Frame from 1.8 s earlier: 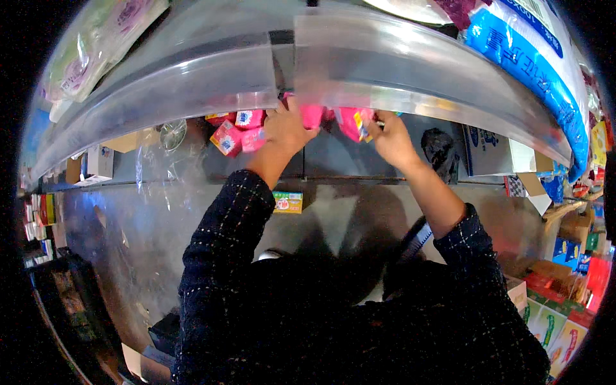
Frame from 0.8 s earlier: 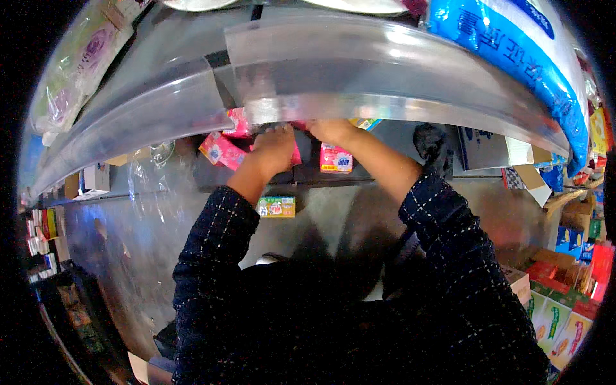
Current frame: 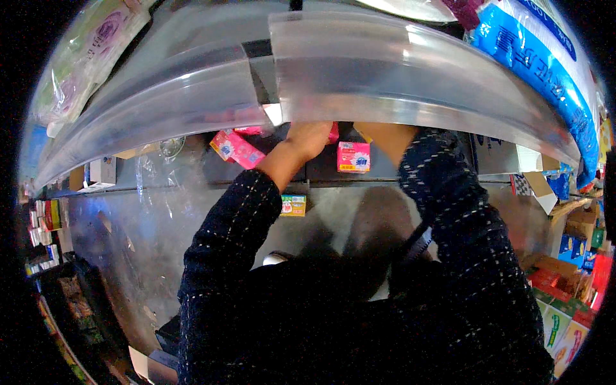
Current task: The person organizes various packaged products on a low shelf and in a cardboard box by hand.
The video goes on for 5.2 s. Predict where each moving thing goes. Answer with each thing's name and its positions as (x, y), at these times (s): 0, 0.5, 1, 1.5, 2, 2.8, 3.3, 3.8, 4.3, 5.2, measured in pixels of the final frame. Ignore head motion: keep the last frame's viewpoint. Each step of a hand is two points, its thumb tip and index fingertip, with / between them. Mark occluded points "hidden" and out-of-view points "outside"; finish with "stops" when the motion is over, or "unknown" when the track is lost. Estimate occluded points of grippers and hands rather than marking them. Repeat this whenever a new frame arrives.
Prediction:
pink soap pack: (353, 157) (350, 158) (344, 159) (348, 174) (377, 168) (424, 160) stops
pink soap pack: (327, 133) (335, 115) (326, 111) (339, 137) (321, 114) (323, 119) (317, 142) (331, 113) (335, 113) hidden
yellow and green soap pack: (292, 205) (292, 205) (292, 205) (292, 205) (292, 205) (299, 216) (304, 221) (309, 180) (348, 159) (414, 126)
left hand: (328, 134)/(328, 114) (328, 131)/(328, 102) (316, 128)/(309, 98) (329, 148)/(324, 120) (320, 161)/(316, 142) (289, 220)/(292, 204) (299, 234)/(294, 211) (301, 199)/(296, 164) (314, 86)/(310, 79) (349, 134)/(351, 93)
right hand: (326, 101)/(325, 96) (351, 162)/(349, 126) (347, 166)/(339, 141) (354, 178)/(345, 159) (378, 118)/(374, 109) (334, 123)/(337, 111) (322, 144)/(317, 116) (341, 120)/(342, 102) (344, 123)/(354, 100) (418, 128)/(419, 117)

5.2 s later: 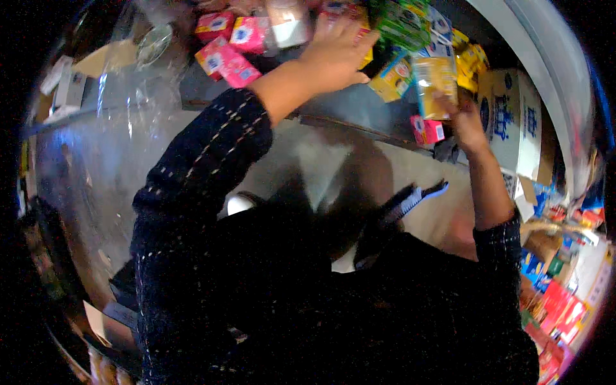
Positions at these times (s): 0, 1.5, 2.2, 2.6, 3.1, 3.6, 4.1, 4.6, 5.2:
yellow and green soap pack: (435, 87) (409, 63) (391, 61) (381, 63) stops
yellow and blue soap pack: (392, 80) hidden (394, 95) (364, 99) (385, 51) (395, 52) stops
pink soap pack: (241, 73) (241, 73) (241, 73) (241, 73) (244, 76) (269, 91) hidden hidden hidden
pink soap pack: (215, 57) (215, 57) (215, 57) (215, 57) (217, 55) (248, 63) (233, 56) (255, 57) (239, 47)
left hand: (358, 76)/(375, 34) (374, 63)/(380, 43) (365, 60)/(364, 50) (332, 73)/(343, 50) (249, 96)/(224, 51) (256, 113)/(241, 53) (251, 70)/(222, 49) (270, 77)/(239, 48) (260, 58)/(233, 37)
right hand: (437, 91)/(435, 82) (426, 91)/(429, 61) (392, 111)/(394, 115) (376, 107)/(370, 79) (386, 57)/(392, 45) (253, 99)/(276, 73) (340, 22)/(352, 9) (270, 34)/(279, 20) outside

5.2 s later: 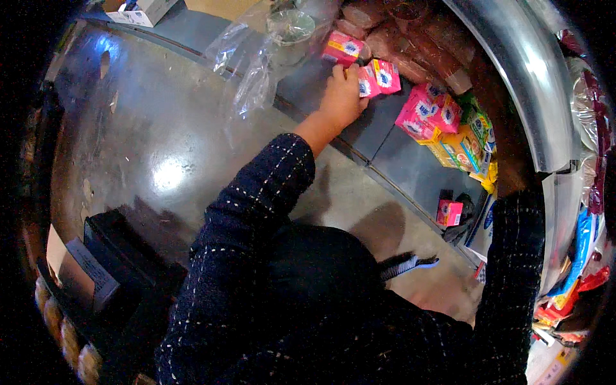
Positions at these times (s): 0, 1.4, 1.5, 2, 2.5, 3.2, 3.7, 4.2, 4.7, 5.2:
pink soap pack: (365, 83) (384, 96) (386, 100) (395, 104) (393, 111) (349, 127) stops
pink soap pack: (385, 77) (406, 87) (406, 89) hidden hidden hidden hidden hidden hidden hidden
pink soap pack: (344, 48) (368, 70) (368, 73) hidden hidden hidden hidden hidden hidden hidden
left hand: (366, 100)/(357, 67) (379, 109)/(351, 61) (383, 113)/(355, 68) (384, 122)/(385, 76) (380, 126)/(397, 98) (390, 110)/(388, 93) (389, 97)/(391, 84) (371, 80)/(370, 75) (376, 84)/(379, 77) (387, 89)/(392, 76)
right hand: (467, 72)/(470, 54) (387, 145)/(390, 123) (387, 156)/(388, 138) (415, 212)/(416, 199) (410, 217)/(410, 203) (409, 222)/(407, 206) (410, 227)/(406, 209) (414, 219)/(411, 206) (410, 225)/(408, 207) (408, 224)/(406, 209)

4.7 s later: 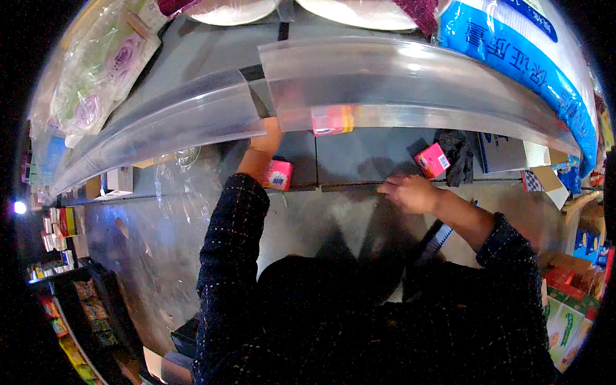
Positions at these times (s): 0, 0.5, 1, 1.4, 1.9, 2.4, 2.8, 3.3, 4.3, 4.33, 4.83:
pink soap pack: (432, 161) (432, 161) (432, 161) (432, 161) (432, 161) (432, 161) (428, 160) (319, 130) hidden hidden hidden
pink soap pack: (277, 174) (277, 174) (277, 174) (277, 174) (272, 123) (261, 120) hidden hidden hidden hidden hidden
left hand: (281, 120)/(279, 112) (289, 117)/(284, 104) (291, 114)/(285, 97) (291, 153)/(283, 126) (279, 137)/(265, 117) (274, 137)/(260, 118) (315, 137)/(304, 111) (301, 113)/(294, 96) (304, 102)/(298, 90) (301, 100)/(293, 88) (278, 108)/(273, 94)
right hand: (396, 201)/(381, 188) (393, 202)/(380, 191) (395, 202)/(382, 190) (395, 201)/(384, 191) (392, 200)/(381, 188) (435, 229)/(432, 222) (429, 174)/(436, 143) (323, 144)/(325, 125) (440, 207)/(434, 198) (448, 208)/(443, 199) (473, 202)/(471, 191)

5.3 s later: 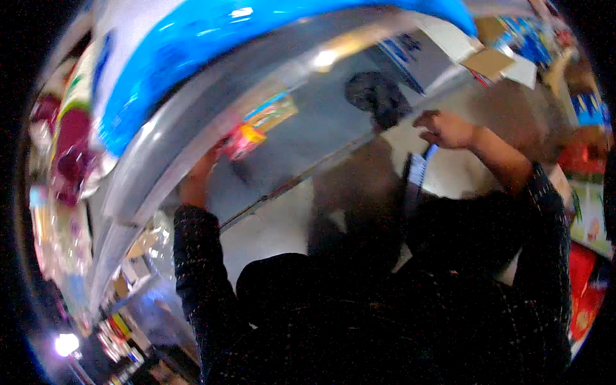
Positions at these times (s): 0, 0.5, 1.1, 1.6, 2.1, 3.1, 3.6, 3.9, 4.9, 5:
dark gray cloth: (377, 98) (377, 98) (339, 124) (338, 142) (398, 111) hidden hidden hidden hidden hidden
left hand: (214, 148)/(205, 134) (263, 140)/(258, 112) (379, 157)/(391, 148) (315, 149)/(323, 133) (318, 153)/(324, 133) (312, 157)/(315, 124) (305, 159)/(302, 123) (315, 169)/(311, 129) (321, 168)/(314, 129) (320, 167)/(313, 128)
right hand: (425, 137)/(418, 125) (416, 135)/(411, 118) (353, 140)/(339, 130) (343, 163)/(325, 161) (407, 132)/(394, 124) (420, 106)/(411, 95) (424, 295)/(422, 301) (424, 291)/(420, 297) stops

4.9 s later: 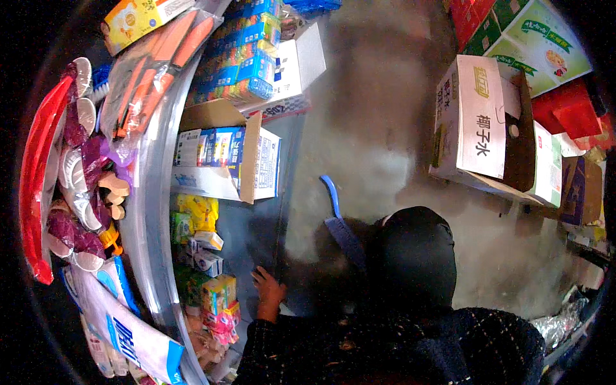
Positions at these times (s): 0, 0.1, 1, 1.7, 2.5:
dark gray cloth: hidden hidden hidden (438, 143) (465, 156)
left hand: (284, 284)/(258, 268) (283, 285)/(257, 268) (271, 262)/(245, 243) (288, 251)/(259, 238) (287, 241)/(256, 233)
right hand: (439, 291)/(441, 293) (439, 292)/(441, 293) (444, 308)/(446, 309) (451, 144)/(433, 121) (480, 159)/(463, 161)

